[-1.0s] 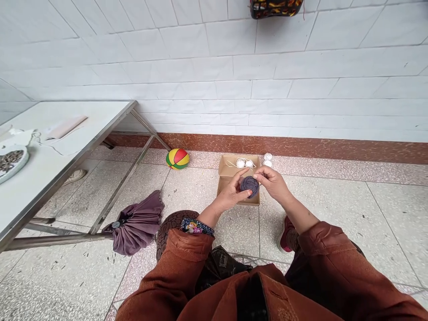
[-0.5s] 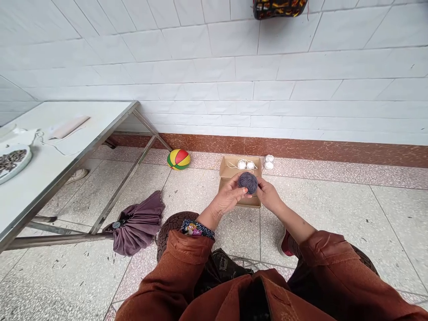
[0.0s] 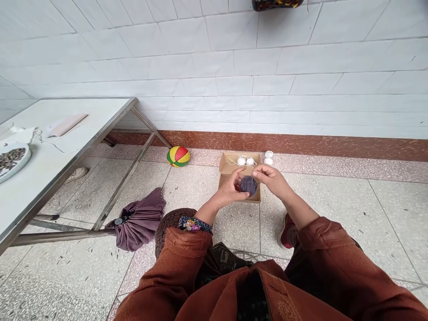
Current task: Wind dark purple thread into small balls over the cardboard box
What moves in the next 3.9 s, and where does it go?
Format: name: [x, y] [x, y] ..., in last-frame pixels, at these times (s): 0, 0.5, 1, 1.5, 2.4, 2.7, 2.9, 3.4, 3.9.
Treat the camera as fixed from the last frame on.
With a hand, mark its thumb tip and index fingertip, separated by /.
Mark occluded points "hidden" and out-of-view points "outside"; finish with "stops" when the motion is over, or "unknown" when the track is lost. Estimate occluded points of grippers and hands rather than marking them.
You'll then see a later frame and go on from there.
large dark purple yarn ball: [249, 185] [239, 174] [253, 187] [239, 175] [250, 187] [239, 175] [238, 175] [246, 181] [240, 184]
left hand: [250, 194]/[247, 168] [243, 180]/[238, 167] [252, 197]/[253, 171] [244, 183]/[241, 168] [250, 193]/[249, 177] [243, 181]/[238, 169] [241, 182]/[238, 169] [247, 191]/[246, 169] [243, 194]/[242, 175]
right hand: [252, 174]/[253, 178] [243, 189]/[243, 194] [252, 173]/[252, 178] [243, 188]/[243, 193] [249, 174]/[251, 179] [241, 189]/[241, 193] [243, 187]/[243, 192] [248, 177]/[249, 182] [246, 180]/[245, 183]

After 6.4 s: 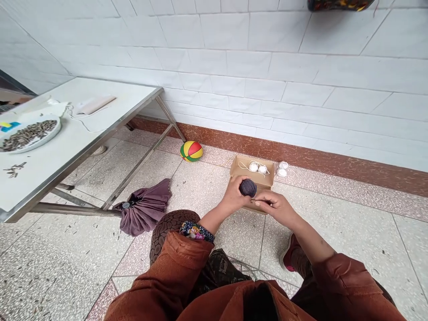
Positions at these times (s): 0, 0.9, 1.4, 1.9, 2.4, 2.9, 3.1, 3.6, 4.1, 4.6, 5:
large dark purple yarn ball: [247, 188] [242, 187] [257, 199] [248, 187] [257, 198] [242, 184] [249, 192] [251, 187] [263, 202] [251, 188] [257, 200]
left hand: [251, 199]/[252, 179] [245, 198]/[246, 175] [255, 213]/[262, 179] [251, 197]/[250, 177] [254, 210]/[259, 178] [244, 195]/[244, 174] [249, 204]/[252, 178] [253, 198]/[253, 178] [260, 212]/[267, 183] [254, 200]/[252, 182] [257, 210]/[260, 183]
right hand: [255, 201]/[254, 204] [250, 200]/[250, 203] [257, 184]/[256, 188] [253, 203]/[251, 207] [256, 182]/[255, 186] [247, 200]/[246, 204] [253, 189]/[251, 192] [254, 196]/[254, 199] [266, 184]/[264, 188] [257, 199]/[256, 203] [259, 193]/[259, 196]

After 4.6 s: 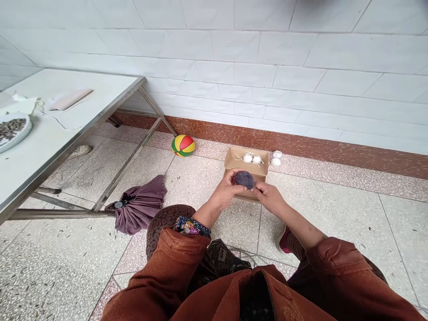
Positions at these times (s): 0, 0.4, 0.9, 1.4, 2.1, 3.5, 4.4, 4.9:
large dark purple yarn ball: [244, 179] [251, 191] [244, 179] [247, 182] [257, 195] [259, 190] [245, 179] [258, 191]
left hand: [248, 191]/[245, 173] [252, 201]/[253, 174] [250, 191]/[246, 172] [254, 190]/[250, 172] [252, 198]/[257, 173] [266, 198]/[259, 186] [249, 186]/[243, 176] [257, 195]/[256, 183]
right hand: [251, 189]/[250, 194] [252, 184]/[252, 187] [249, 192]/[249, 196] [254, 185]/[253, 191] [251, 180]/[252, 184] [262, 182]/[263, 186] [250, 193]/[249, 196] [263, 178]/[262, 183]

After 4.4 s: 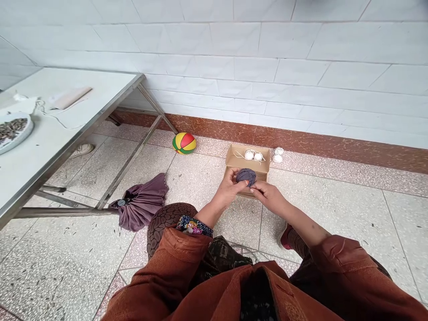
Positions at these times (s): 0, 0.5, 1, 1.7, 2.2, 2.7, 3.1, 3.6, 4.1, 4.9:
large dark purple yarn ball: [246, 177] [259, 188] [253, 179] [255, 185] [247, 175] [254, 185] [253, 174] [269, 191] [254, 172] [258, 183]
left hand: [250, 183]/[244, 173] [259, 193]/[257, 180] [252, 184]/[253, 171] [259, 190]/[258, 179] [248, 179]/[246, 168] [256, 192]/[254, 177] [253, 179]/[254, 165] [265, 197]/[269, 170] [255, 175]/[251, 161] [257, 187]/[260, 167]
right hand: [252, 190]/[250, 193] [264, 176]/[263, 180] [256, 183]/[251, 182] [262, 180]/[259, 184] [252, 189]/[251, 193] [261, 183]/[258, 186] [256, 187]/[256, 191] [273, 174]/[271, 178] [262, 186]/[260, 188] [267, 181]/[263, 184]

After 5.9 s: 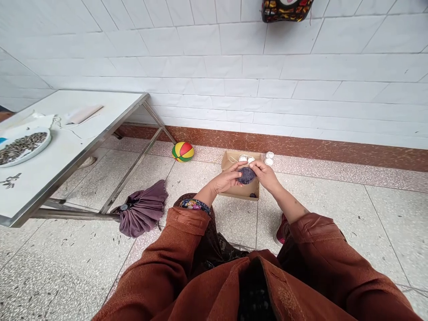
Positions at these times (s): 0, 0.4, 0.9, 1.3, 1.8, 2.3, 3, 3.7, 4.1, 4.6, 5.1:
large dark purple yarn ball: [246, 175] [246, 175] [240, 168] [247, 175] [246, 171] [247, 169] [246, 170] [248, 177] [236, 166] [247, 175] [238, 170]
left hand: [243, 175]/[249, 163] [243, 172]/[249, 163] [240, 167]/[240, 163] [245, 174]/[249, 166] [243, 172]/[248, 162] [248, 176]/[247, 160] [247, 177]/[247, 164] [247, 181]/[248, 169] [239, 170]/[237, 162] [245, 178]/[247, 164] [241, 176]/[239, 165]
right hand: [249, 164]/[249, 170] [248, 166]/[248, 171] [243, 178]/[241, 181] [248, 164]/[247, 168] [249, 163]/[249, 168] [248, 165]/[251, 169] [247, 169]/[248, 171] [249, 164]/[250, 168] [241, 180]/[242, 184] [248, 167]/[248, 172] [246, 176]/[245, 179]

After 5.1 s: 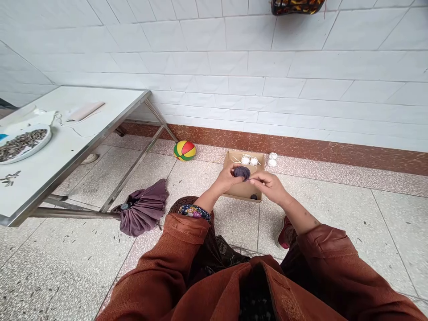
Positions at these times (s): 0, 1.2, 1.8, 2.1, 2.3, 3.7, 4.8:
large dark purple yarn ball: [241, 173] [248, 181] [239, 174] [247, 187] [247, 182] [239, 177] [248, 183]
left hand: [245, 179]/[243, 168] [249, 184]/[249, 177] [241, 180]/[243, 169] [245, 190]/[254, 172] [243, 183]/[249, 166] [241, 181]/[241, 165] [246, 187]/[251, 167]
right hand: [250, 181]/[248, 184] [251, 169]/[251, 174] [247, 184]/[248, 187] [251, 177]/[252, 181] [250, 175]/[250, 180] [242, 188]/[241, 190] [249, 171]/[248, 174]

